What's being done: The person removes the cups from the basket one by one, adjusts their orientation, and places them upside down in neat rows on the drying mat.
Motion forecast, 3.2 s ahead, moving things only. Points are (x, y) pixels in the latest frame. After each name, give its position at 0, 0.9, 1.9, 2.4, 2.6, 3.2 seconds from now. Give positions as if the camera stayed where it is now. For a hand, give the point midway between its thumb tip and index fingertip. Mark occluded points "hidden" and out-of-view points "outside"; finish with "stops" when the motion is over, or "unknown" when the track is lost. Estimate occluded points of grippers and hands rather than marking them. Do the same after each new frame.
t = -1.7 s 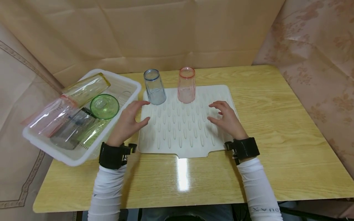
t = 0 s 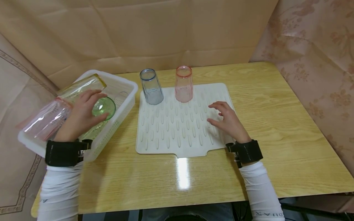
left hand: (108, 106) (108, 110) (102, 109) (102, 109) (102, 109) (108, 107)

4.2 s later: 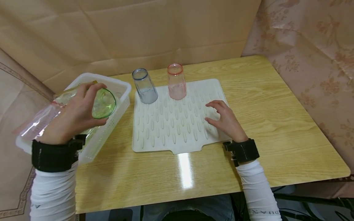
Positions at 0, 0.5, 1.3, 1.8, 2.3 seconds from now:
green transparent cup: (104, 104) (110, 105) (124, 104) (132, 105) (142, 105)
left hand: (107, 104) (112, 105) (126, 105) (134, 106) (143, 106)
right hand: (206, 113) (207, 113) (204, 114) (200, 113) (197, 114)

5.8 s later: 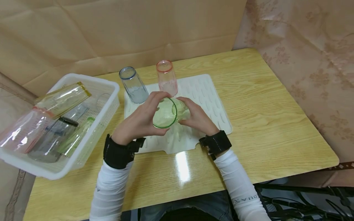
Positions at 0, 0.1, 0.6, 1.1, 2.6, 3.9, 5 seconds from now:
green transparent cup: (170, 111) (171, 112) (171, 112) (173, 113) (172, 113) (171, 115) (194, 104)
left hand: (169, 114) (170, 114) (165, 113) (164, 116) (158, 115) (157, 118) (153, 118)
right hand: (177, 110) (178, 110) (181, 112) (186, 113) (186, 110) (183, 113) (203, 102)

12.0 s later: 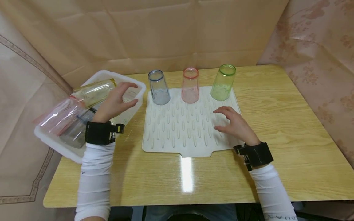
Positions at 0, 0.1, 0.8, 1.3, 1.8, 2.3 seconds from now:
left hand: (138, 94) (135, 93) (114, 86) (108, 86) (104, 87) (107, 93)
right hand: (215, 121) (215, 121) (216, 129) (223, 129) stops

